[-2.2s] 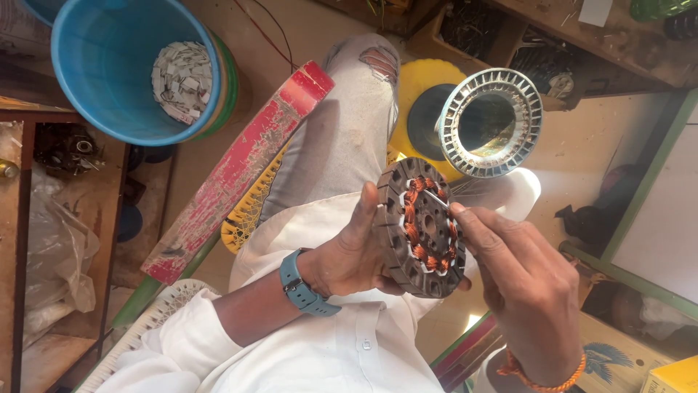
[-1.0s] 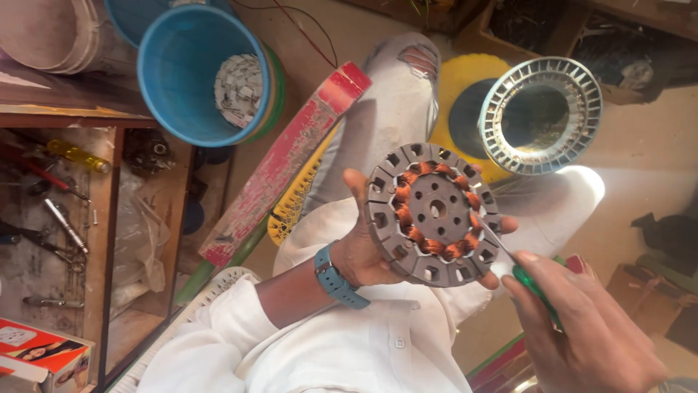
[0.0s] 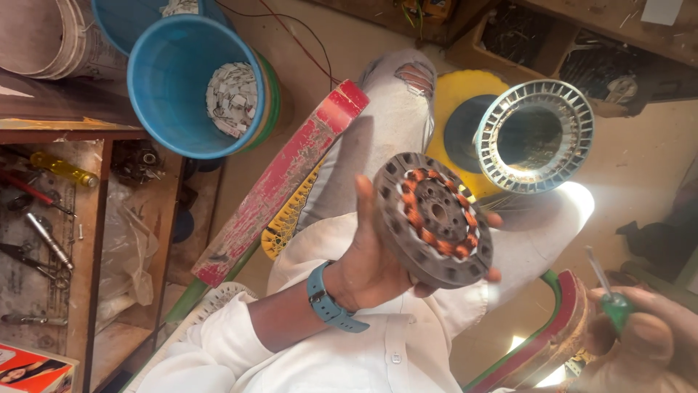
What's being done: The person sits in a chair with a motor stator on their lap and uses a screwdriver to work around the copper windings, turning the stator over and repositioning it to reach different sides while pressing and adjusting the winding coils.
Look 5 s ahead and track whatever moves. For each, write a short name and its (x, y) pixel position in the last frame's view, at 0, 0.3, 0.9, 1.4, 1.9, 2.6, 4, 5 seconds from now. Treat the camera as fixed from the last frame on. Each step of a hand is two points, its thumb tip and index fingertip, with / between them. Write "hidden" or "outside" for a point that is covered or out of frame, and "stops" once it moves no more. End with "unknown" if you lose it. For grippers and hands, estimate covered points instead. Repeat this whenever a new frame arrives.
round motor stator with copper windings: (434, 218) (442, 213) (426, 198) (386, 220) (371, 238) stops
green-handled screwdriver: (611, 299) (595, 276) (481, 209) (420, 248) (439, 293) (471, 283) (403, 261) (418, 263)
left hand: (353, 178)/(460, 184) (459, 282)/(412, 143) (429, 248)/(419, 158) (359, 225)/(374, 214) (343, 250)/(353, 242) (336, 243)/(344, 226) stops
right hand: (597, 297)/(600, 281) (632, 293)/(582, 276) (463, 228)/(471, 208) (398, 269)/(416, 235) (427, 295)/(439, 280) (470, 300)/(481, 276) (411, 269)/(421, 253) (415, 278)/(423, 257)

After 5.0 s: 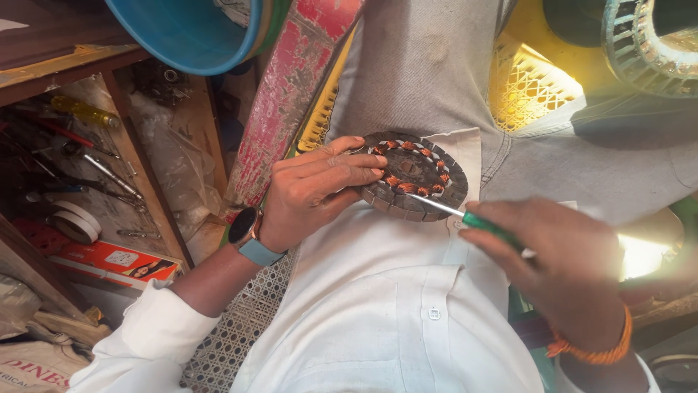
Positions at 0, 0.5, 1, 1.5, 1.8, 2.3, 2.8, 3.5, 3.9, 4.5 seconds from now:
green-handled screwdriver: (467, 217) (443, 231) (558, 212) (443, 182) (443, 180) (459, 165) (467, 225) (516, 197) (552, 218) (543, 241)
left hand: (367, 188)/(374, 169) (362, 188)/(370, 170) (357, 180)/(364, 164) (375, 228)/(382, 160) (369, 227)/(379, 169) (374, 214)/(383, 169) (371, 207)/(384, 163) (381, 228)/(400, 177) (377, 215)/(392, 178) (383, 242)/(409, 188)
right hand: (461, 236)/(475, 209) (458, 248)/(476, 233) (503, 223)/(534, 194) (421, 221)/(446, 172) (420, 217)/(446, 168) (427, 199)/(460, 159) (460, 236)/(466, 200) (515, 213)/(518, 187) (537, 208)/(545, 188) (533, 268)/(534, 223)

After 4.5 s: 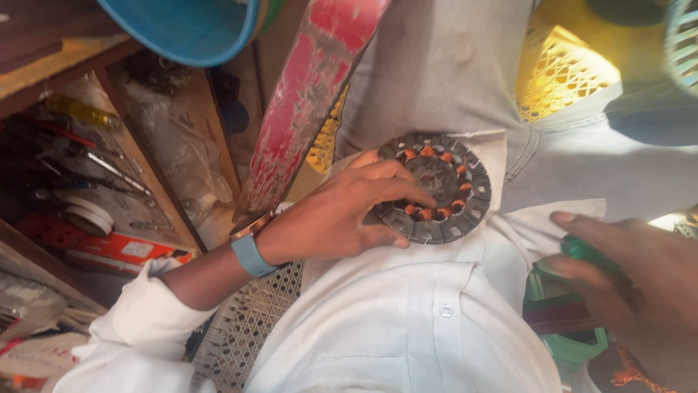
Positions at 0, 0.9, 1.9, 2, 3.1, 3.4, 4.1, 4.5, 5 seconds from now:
round motor stator with copper windings: (430, 187) (436, 181) (443, 181) (442, 182) (424, 179) stops
green-handled screwdriver: (567, 243) (487, 234) (488, 224) (486, 227) (503, 253) (466, 242) (452, 221) (465, 221) (480, 233)
left hand: (404, 252)/(430, 197) (414, 245)/(433, 200) (425, 244)/(442, 194) (425, 247)/(442, 197) (379, 236)/(408, 189) stops
right hand: (555, 271)/(558, 225) (542, 341)/(499, 238) (498, 261)/(492, 229) (502, 262)/(492, 229) (509, 283)/(513, 241) (486, 284)/(481, 242) (475, 254)/(470, 221) (477, 241)/(479, 213) (490, 266)/(492, 227)

